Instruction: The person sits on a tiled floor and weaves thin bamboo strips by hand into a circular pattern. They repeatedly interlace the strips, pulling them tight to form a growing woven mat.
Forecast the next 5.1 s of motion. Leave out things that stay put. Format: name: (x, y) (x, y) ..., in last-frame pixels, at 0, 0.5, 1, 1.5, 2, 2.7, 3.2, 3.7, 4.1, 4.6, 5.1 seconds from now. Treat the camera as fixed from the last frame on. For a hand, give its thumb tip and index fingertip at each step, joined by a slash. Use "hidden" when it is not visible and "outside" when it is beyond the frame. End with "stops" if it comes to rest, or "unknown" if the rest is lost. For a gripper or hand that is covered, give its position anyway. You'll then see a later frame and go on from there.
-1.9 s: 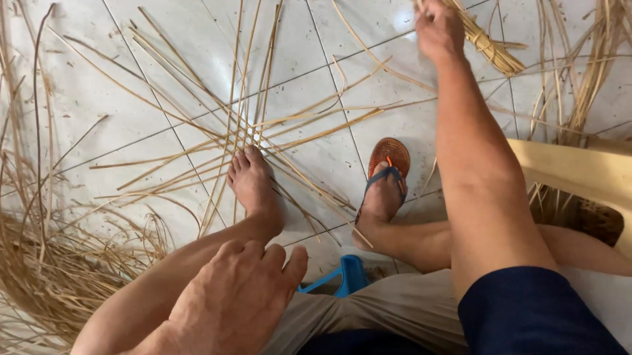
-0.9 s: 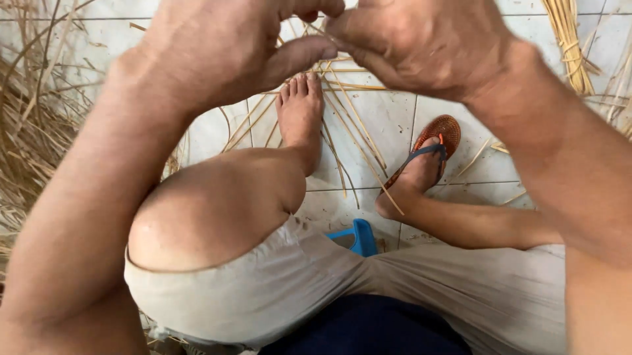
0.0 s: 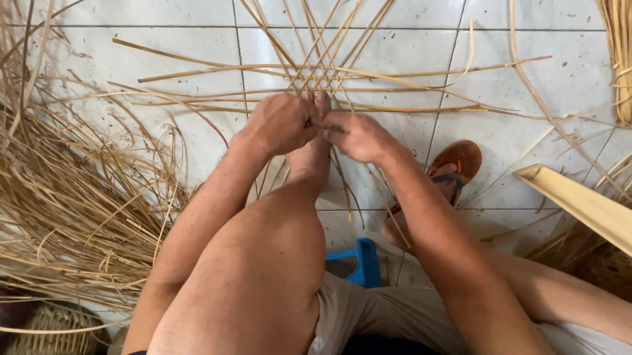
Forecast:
thin bamboo strip: (322, 128) (349, 35) (450, 38) (435, 45) (427, 47) (395, 56) (406, 40) (407, 38) (394, 38) (374, 39) (341, 50)
left hand: (317, 126)/(308, 131) (312, 85)/(318, 81) (344, 58)/(343, 54) (343, 40)/(358, 20) (335, 34)/(331, 28) (300, 25)/(306, 13) (330, 57)/(322, 23) (324, 54)/(320, 38) (330, 62)/(326, 54) (333, 69)/(326, 59) (302, 95)/(306, 84)
right hand: (324, 132)/(324, 135) (390, 61)/(390, 72) (449, 44)/(441, 53) (435, 51)/(428, 61) (428, 52)/(421, 63) (398, 62)/(393, 73) (405, 47)/(398, 57) (408, 45)/(400, 56) (396, 42)/(389, 54) (374, 46)/(370, 56) (341, 50)/(342, 61)

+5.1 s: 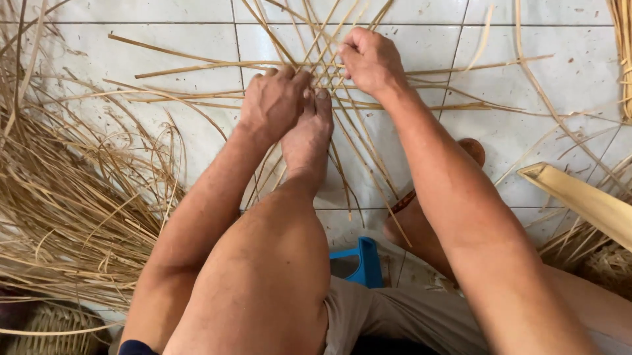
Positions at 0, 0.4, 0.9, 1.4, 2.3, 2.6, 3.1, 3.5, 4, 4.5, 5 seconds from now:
thin bamboo strip: (342, 45) (351, 38) (365, 26) (384, 36) (342, 20) (333, 54) (324, 50) (329, 46) (336, 51) stops
left hand: (302, 92)/(306, 81) (315, 62)/(325, 48) (329, 56)/(326, 57) (343, 40)/(338, 41) (315, 92)/(311, 99) (303, 82)/(292, 89) (315, 93)/(316, 90) (317, 75)/(324, 51) (277, 49)/(280, 15) (202, 42)/(207, 28) (179, 54)/(179, 43)
right hand: (342, 46)/(343, 56) (354, 47)/(353, 55) (362, 29)/(361, 41) (382, 40)/(378, 51) (341, 28)/(339, 38) (344, 56)/(351, 66) (335, 48)/(342, 54) (346, 59)/(343, 61) (348, 57)/(352, 56) (343, 52)/(347, 52) (354, 51)/(348, 51)

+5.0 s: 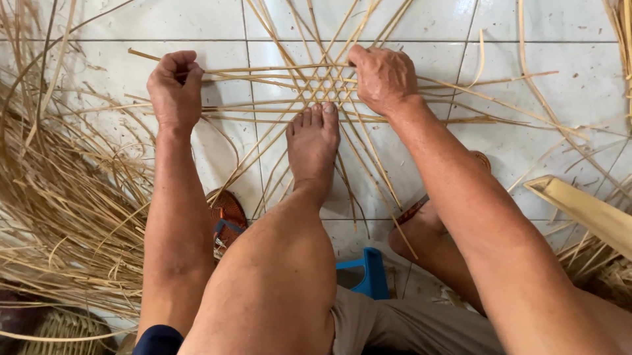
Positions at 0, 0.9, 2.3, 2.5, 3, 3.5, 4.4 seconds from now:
woven bamboo lattice: (322, 91) (327, 89) (334, 88) stops
left hand: (195, 67)/(195, 56) (177, 65)/(179, 56) (326, 83)/(326, 72) (326, 81)/(329, 73) (328, 84)/(326, 77) (334, 68)/(332, 69) (340, 64)/(332, 67)
right hand: (363, 64)/(357, 63) (369, 71)/(347, 66) (355, 93)/(340, 70) (359, 96)/(341, 72) (359, 102)/(342, 74) (365, 97)/(346, 71) (352, 105)/(347, 72)

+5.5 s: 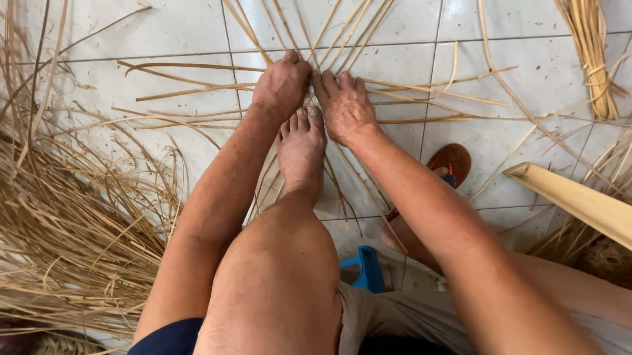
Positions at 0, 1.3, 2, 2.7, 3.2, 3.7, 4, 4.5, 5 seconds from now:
thin bamboo strip: (316, 76) (331, 81) (329, 79) (335, 79) (328, 79) (320, 74) (318, 75) (315, 73) (312, 78)
left hand: (306, 76)/(305, 76) (326, 46)/(321, 46) (330, 47)/(329, 53) (313, 68)/(312, 35) (305, 68)/(311, 64) (307, 86)/(314, 73) (308, 86)/(308, 78) (310, 81)/(312, 73) (293, 82)/(303, 69)
right hand: (322, 107)/(316, 72) (312, 114)/(313, 95) (312, 115)/(317, 96) (314, 109)/(316, 85) (331, 116)/(315, 76) (345, 100)/(325, 67) (342, 101)/(324, 74) (340, 109)/(321, 72) (345, 97)/(316, 69)

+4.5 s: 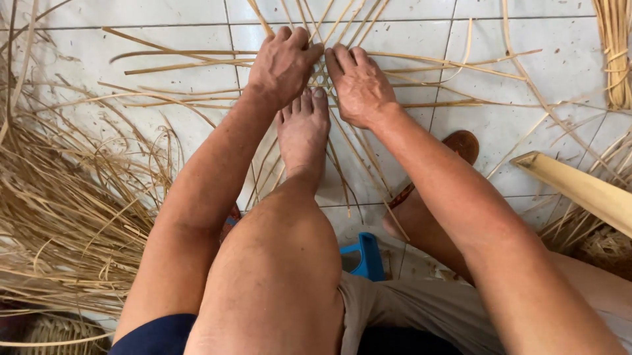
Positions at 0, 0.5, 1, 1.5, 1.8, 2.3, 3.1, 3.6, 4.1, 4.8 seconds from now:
thin bamboo strip: (320, 52) (317, 57) (316, 56) (322, 54) (323, 52) (334, 55) (335, 50) (329, 53) (327, 54) (320, 52)
left hand: (315, 60)/(317, 52) (296, 61)/(307, 47) (294, 52)/(302, 55) (304, 59)/(307, 54) (312, 114)/(317, 98) (307, 68)/(305, 54) (318, 37)/(328, 25) (309, 36)/(294, 32) (304, 36)/(304, 25) (276, 51)/(276, 48)
right hand: (345, 92)/(327, 50) (351, 79)/(321, 47) (352, 80)/(321, 51) (350, 90)/(319, 54) (347, 82)/(317, 56) (349, 86)/(316, 57) (346, 98)/(317, 54) (341, 96)/(318, 56) (341, 93)/(318, 55) (344, 91)/(318, 54)

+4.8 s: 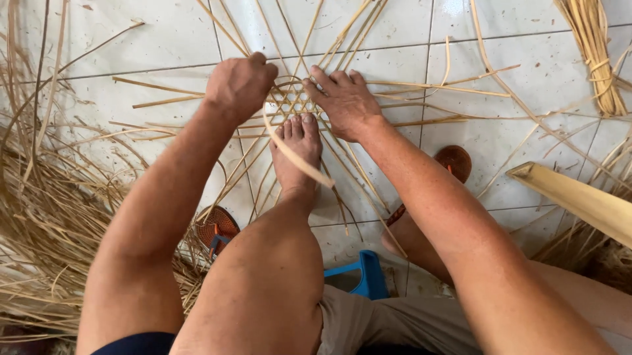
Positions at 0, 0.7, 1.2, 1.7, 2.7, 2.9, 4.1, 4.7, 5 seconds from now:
thin bamboo strip: (308, 80) (311, 81) (314, 83) (305, 83) (306, 84) (304, 83) stops
left hand: (266, 82)/(267, 80) (282, 119)/(278, 122) (305, 89)/(315, 79) (291, 95)/(292, 86) (290, 82)/(293, 88) (293, 81)/(292, 85) (283, 85)/(281, 83) (288, 107)/(281, 91) (278, 97)/(259, 90)
right hand: (333, 114)/(306, 82) (329, 114)/(305, 79) (324, 113)/(310, 92) (337, 116)/(306, 81) (334, 118)/(306, 84) (329, 119)/(306, 83) (307, 118)/(297, 86) (313, 115)/(294, 82) (317, 115)/(291, 83)

